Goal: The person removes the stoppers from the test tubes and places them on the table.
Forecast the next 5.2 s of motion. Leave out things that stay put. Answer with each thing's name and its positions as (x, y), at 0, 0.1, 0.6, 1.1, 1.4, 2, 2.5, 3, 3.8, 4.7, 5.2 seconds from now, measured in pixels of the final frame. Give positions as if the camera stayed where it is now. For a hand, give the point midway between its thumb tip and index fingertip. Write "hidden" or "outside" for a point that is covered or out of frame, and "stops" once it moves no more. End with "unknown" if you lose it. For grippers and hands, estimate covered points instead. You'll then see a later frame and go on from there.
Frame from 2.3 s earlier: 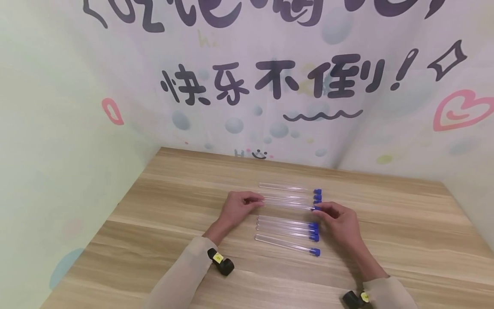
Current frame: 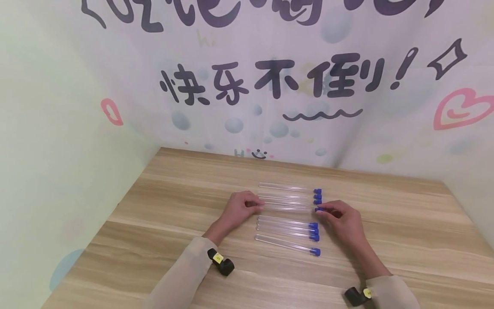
right hand: (317, 210) (317, 210) (318, 210) (317, 211) (318, 210) (321, 206) (316, 217) (315, 221) (314, 221) (314, 222) (316, 217)

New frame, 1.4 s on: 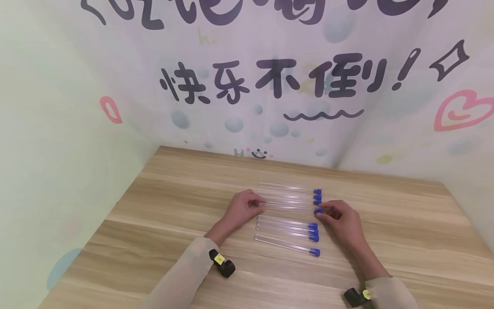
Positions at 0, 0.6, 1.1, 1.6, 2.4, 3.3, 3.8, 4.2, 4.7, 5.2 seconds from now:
clear test tube with blue stopper: (287, 221) (287, 221) (287, 221) (287, 221) (287, 219) (288, 218) (289, 214) stops
left hand: (265, 206) (264, 204) (261, 210) (261, 213) stops
right hand: (317, 210) (321, 207) (316, 218) (315, 221) (314, 222) (314, 222) (316, 217) stops

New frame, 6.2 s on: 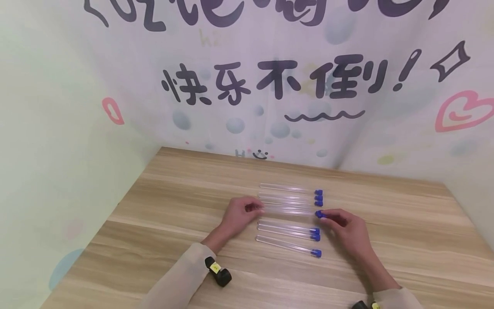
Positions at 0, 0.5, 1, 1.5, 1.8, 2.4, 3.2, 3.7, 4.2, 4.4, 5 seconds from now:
left hand: (263, 209) (263, 211) (263, 212) (263, 211) (263, 210) (262, 216) (264, 219) stops
right hand: (320, 216) (320, 219) (320, 219) (320, 218) (321, 215) (319, 227) (317, 229) (316, 230) (319, 225) stops

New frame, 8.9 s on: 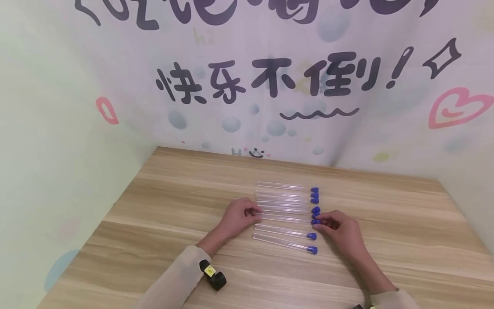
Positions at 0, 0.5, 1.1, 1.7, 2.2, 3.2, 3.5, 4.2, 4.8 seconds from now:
left hand: (261, 216) (262, 216) (262, 215) (261, 214) (262, 214) (256, 221) stops
right hand: (315, 222) (315, 222) (316, 222) (316, 221) (316, 220) (316, 228) (314, 230) stops

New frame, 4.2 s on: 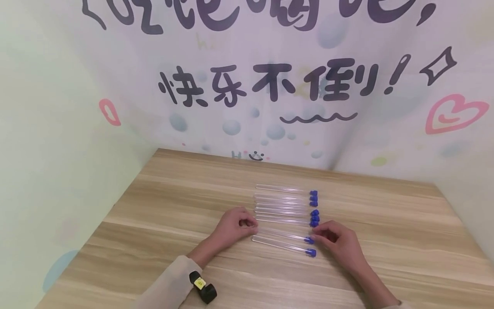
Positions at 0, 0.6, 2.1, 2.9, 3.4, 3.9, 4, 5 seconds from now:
clear test tube with blue stopper: (284, 234) (283, 228) (289, 226) stops

